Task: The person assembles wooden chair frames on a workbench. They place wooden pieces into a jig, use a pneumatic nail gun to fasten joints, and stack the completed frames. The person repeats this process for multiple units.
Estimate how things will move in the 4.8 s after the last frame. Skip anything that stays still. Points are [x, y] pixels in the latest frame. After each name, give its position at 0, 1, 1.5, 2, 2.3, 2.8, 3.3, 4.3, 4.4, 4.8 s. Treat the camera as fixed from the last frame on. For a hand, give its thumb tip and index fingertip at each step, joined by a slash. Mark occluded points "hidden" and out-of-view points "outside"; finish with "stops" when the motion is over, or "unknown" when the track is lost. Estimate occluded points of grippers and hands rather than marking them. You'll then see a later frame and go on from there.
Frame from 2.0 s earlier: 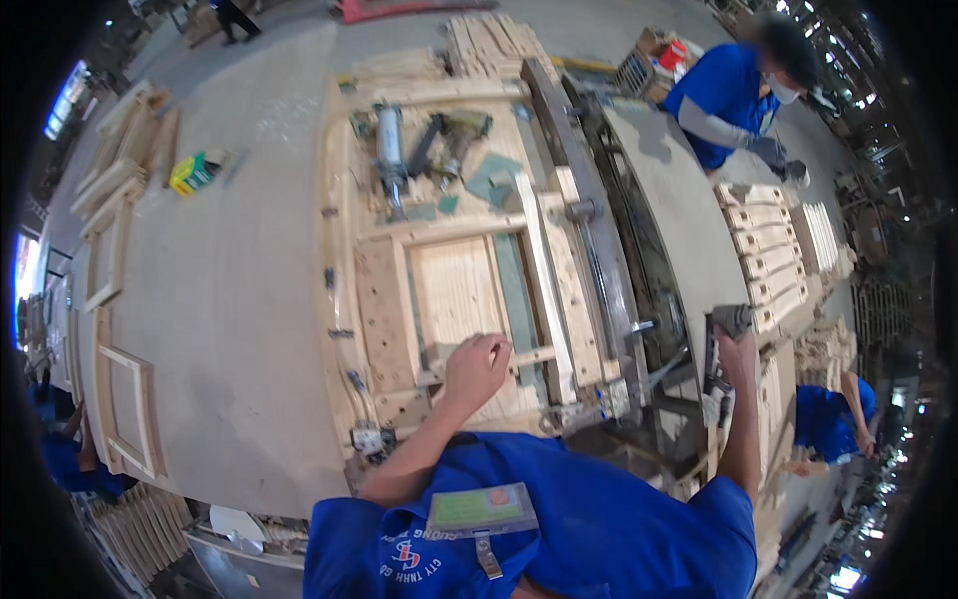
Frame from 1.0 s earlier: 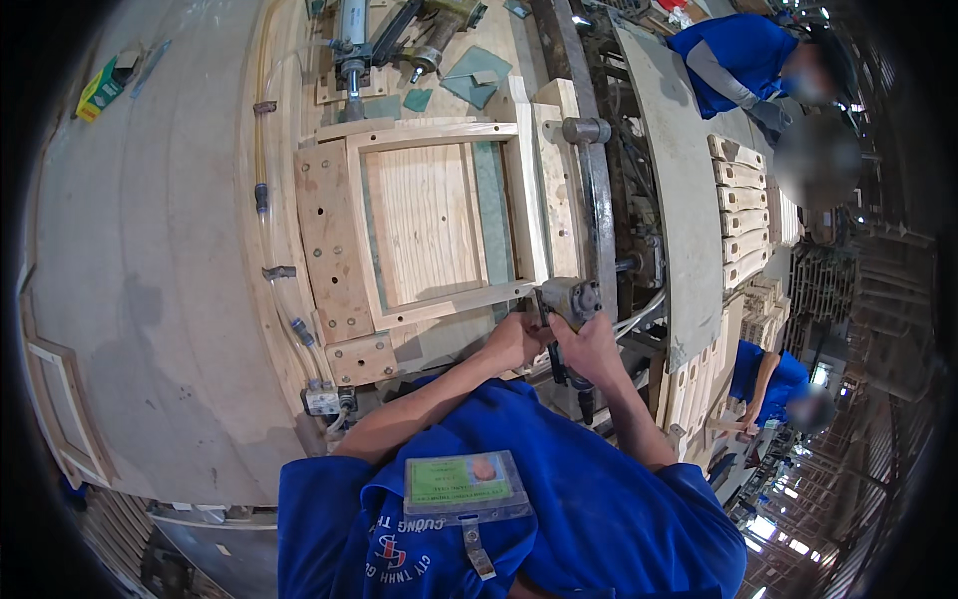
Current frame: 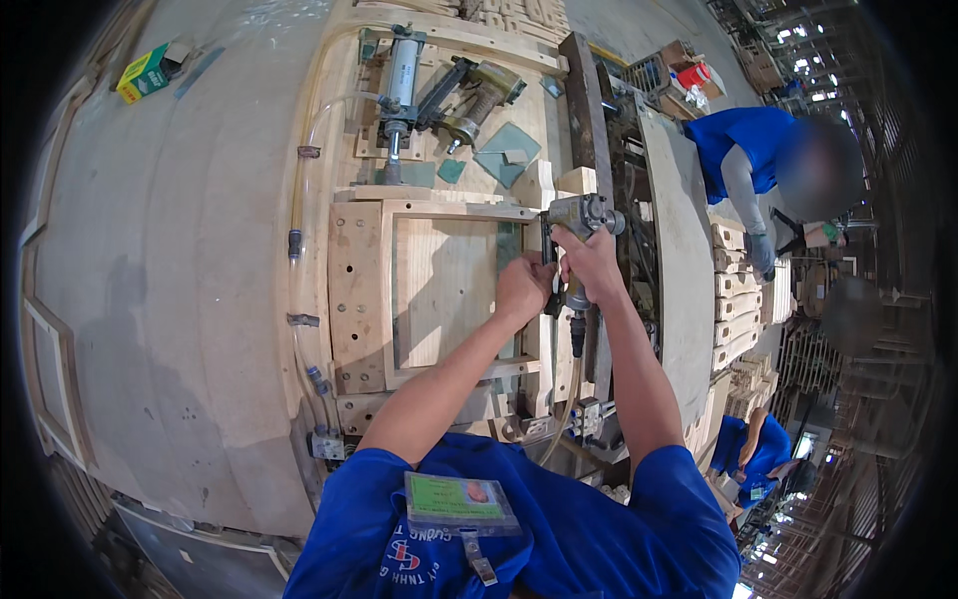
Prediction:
pneumatic nail gun with air hose: [576, 237] [420, 197] [428, 215] [430, 370] [427, 371] [522, 381] [693, 356] [685, 376] stops
wooden chair frame: [464, 292] [464, 292] [464, 292] [464, 292] [464, 292] [464, 292] [464, 292] [465, 283] [463, 284] [561, 257]
left hand: [551, 265]/[545, 266] [452, 219]/[454, 211] [463, 231]/[464, 229] [476, 367]/[486, 368] [478, 368]/[482, 371] [436, 420]/[435, 411] [455, 434]/[443, 417] [480, 369]/[472, 349] [486, 371]/[478, 351] [554, 349]/[502, 310]
right hand: [553, 231]/[557, 236] [427, 223]/[412, 189] [432, 239]/[421, 199] [439, 392]/[413, 356] [442, 394]/[407, 360] [508, 403]/[506, 376] [685, 364]/[708, 339] [592, 430]/[587, 424] [612, 418]/[606, 412] [663, 380]/[653, 372]

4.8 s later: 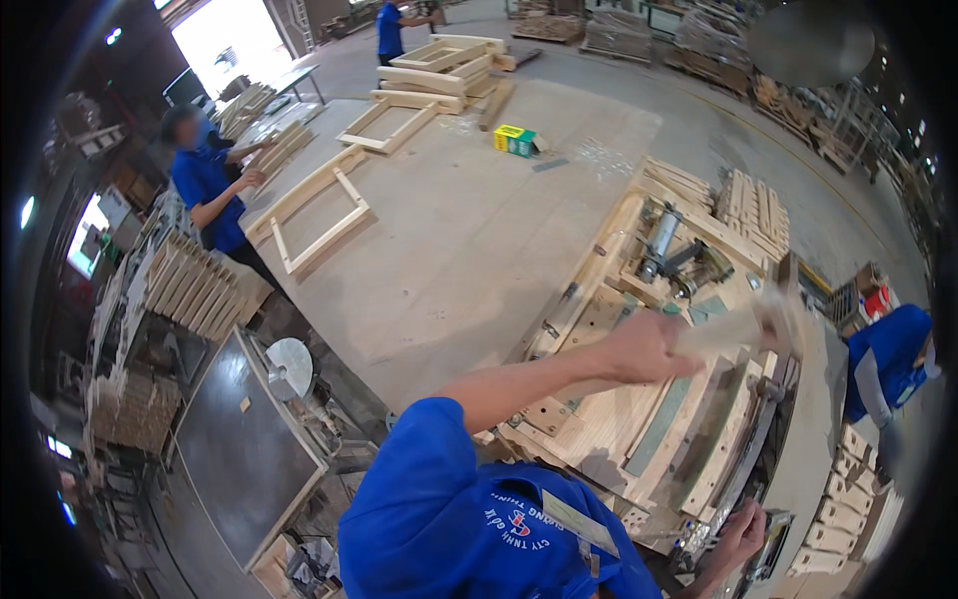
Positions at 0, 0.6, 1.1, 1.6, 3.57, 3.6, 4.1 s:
wooden chair frame: [711, 337] [442, 303] [413, 291] [358, 250] hidden hidden [320, 221]
wooden chair frame: hidden hidden hidden hidden outside outside [696, 396]
left hand: [690, 367]/[671, 346] [370, 286]/[385, 301] [422, 279]/[403, 272] [389, 263]/[381, 255] [681, 485]/[691, 480] [685, 502]/[697, 496] [637, 460]/[644, 446]
right hand: [751, 505]/[746, 501] [706, 467]/[702, 467] [694, 481]/[692, 478] [677, 512]/[676, 507] unknown

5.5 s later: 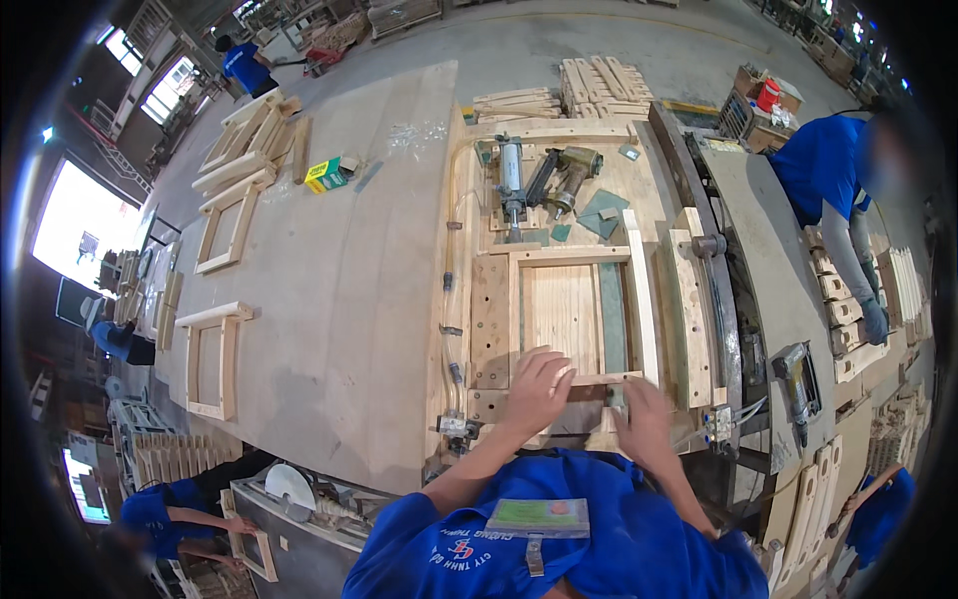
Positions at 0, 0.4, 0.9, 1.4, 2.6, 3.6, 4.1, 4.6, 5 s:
pneumatic nail gun with air hose: [798, 385] [798, 385] [798, 385] [798, 385] [798, 385] [798, 385] [795, 369] [734, 410] [667, 404]
metal mallet: [717, 288] [717, 288] [686, 290] [696, 298] [759, 279] [682, 279] stops
left hand: [570, 373]/[567, 362] [604, 352]/[600, 345] [596, 349]/[594, 348] [595, 351]/[593, 348] [601, 355]/[598, 350] [612, 372]/[603, 372] [615, 369]/[608, 365] [666, 432]/[665, 432] [662, 422]/[645, 435]
right hand: [620, 412]/[631, 383] [730, 417]/[753, 400] [686, 347]/[704, 325] [699, 326]/[688, 337] [737, 321]/[707, 345] [723, 324]/[733, 308] [794, 379]/[812, 352] [719, 412]/[719, 417] [652, 406]/[653, 402]

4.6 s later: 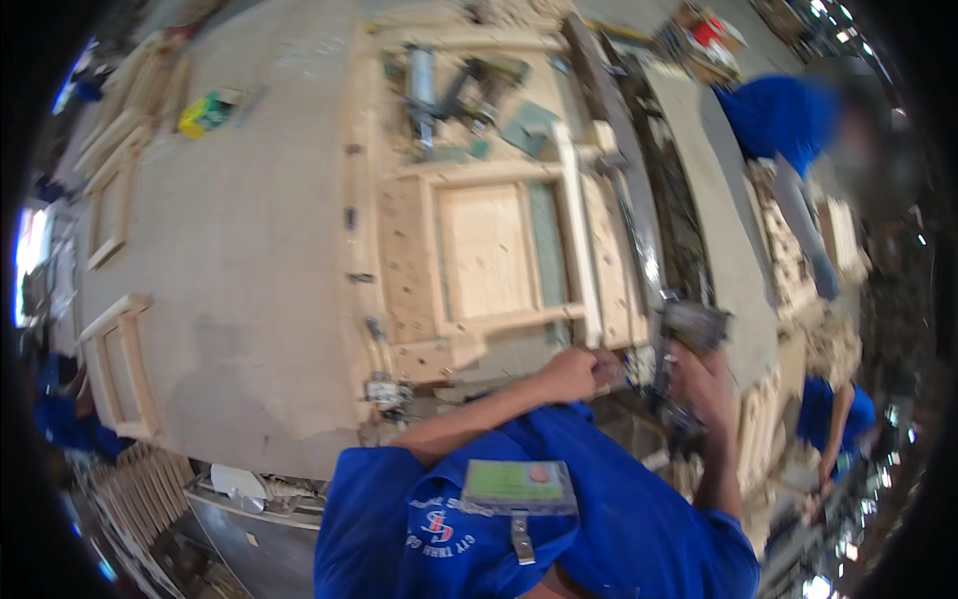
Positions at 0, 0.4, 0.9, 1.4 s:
pneumatic nail gun with air hose: [689, 347] [613, 337] [616, 322] [598, 178]
left hand: [617, 369]/[614, 367] [608, 357]/[589, 369] [606, 346]/[592, 357] [588, 218]/[580, 234]
right hand: [675, 350]/[674, 354] [600, 342]/[600, 337] [602, 321]/[603, 315] [580, 179]/[589, 181]

